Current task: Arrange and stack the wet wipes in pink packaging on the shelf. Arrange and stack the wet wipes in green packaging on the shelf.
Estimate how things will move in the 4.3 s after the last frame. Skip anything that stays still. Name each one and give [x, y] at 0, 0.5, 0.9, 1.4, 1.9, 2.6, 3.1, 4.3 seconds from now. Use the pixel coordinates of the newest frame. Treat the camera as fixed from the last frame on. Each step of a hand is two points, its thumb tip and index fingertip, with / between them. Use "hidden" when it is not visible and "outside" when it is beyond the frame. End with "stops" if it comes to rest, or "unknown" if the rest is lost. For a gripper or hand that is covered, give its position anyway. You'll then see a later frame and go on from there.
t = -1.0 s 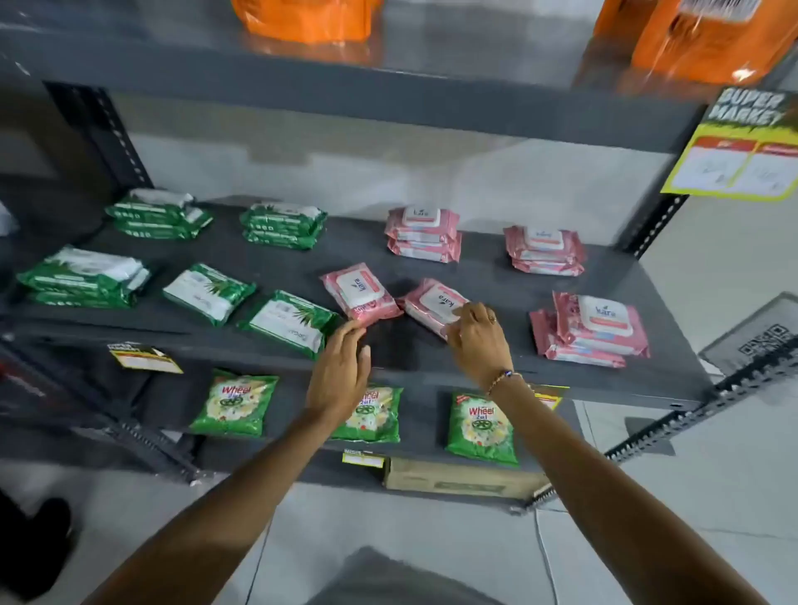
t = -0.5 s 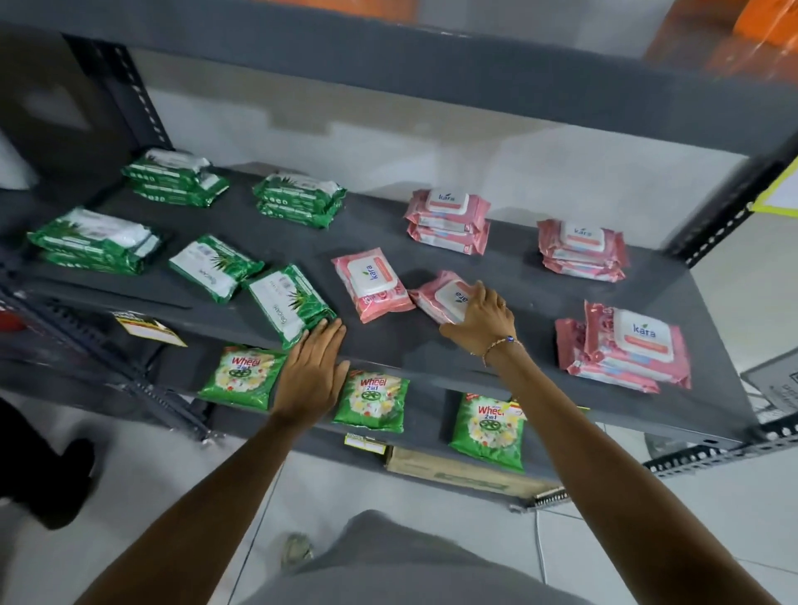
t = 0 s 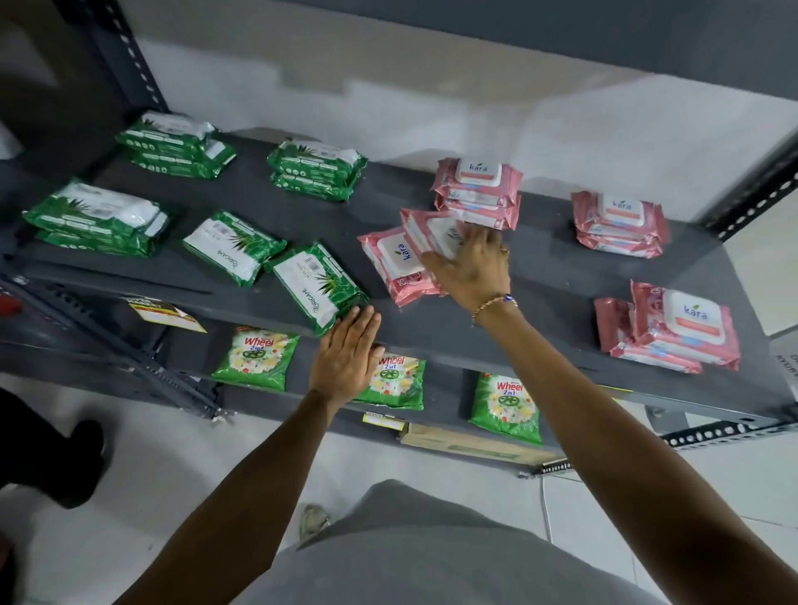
pink wet wipes pack: [439, 240] [399, 241] [407, 240] [436, 267] [442, 262] [481, 275] [477, 274] [451, 275]
pink wet wipes pack: [399, 263] [399, 263] [422, 273] [434, 300] [447, 298] [475, 311] stops
green wet wipes pack: [317, 286] [317, 286] [317, 286] [317, 286] [317, 286] [317, 286] [317, 286] [315, 244]
left hand: [380, 337]/[372, 311] [380, 338]/[373, 312] [404, 245]/[372, 234] [449, 244]/[436, 263] [412, 252]/[420, 285] [454, 263]/[445, 285] [421, 242]/[402, 228] [186, 308]/[185, 282]
right hand: [426, 254]/[466, 230] [379, 254]/[422, 233] [421, 227]/[419, 253] [438, 250]/[474, 272] [466, 255]/[469, 278] [506, 281]/[505, 307] [527, 260]/[516, 291] [287, 267]/[334, 244]

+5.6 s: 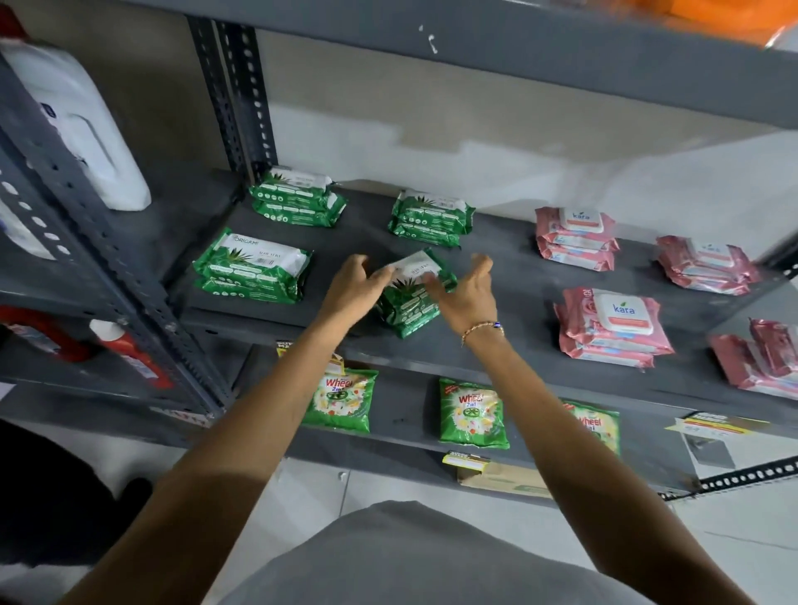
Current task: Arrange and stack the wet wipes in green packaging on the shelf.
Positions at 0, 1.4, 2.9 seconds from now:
left hand: [391, 264]/[365, 258] [400, 267]/[376, 287] [455, 269]/[426, 256]
right hand: [424, 276]/[467, 262] [433, 288]/[441, 302] [602, 295]/[598, 299]

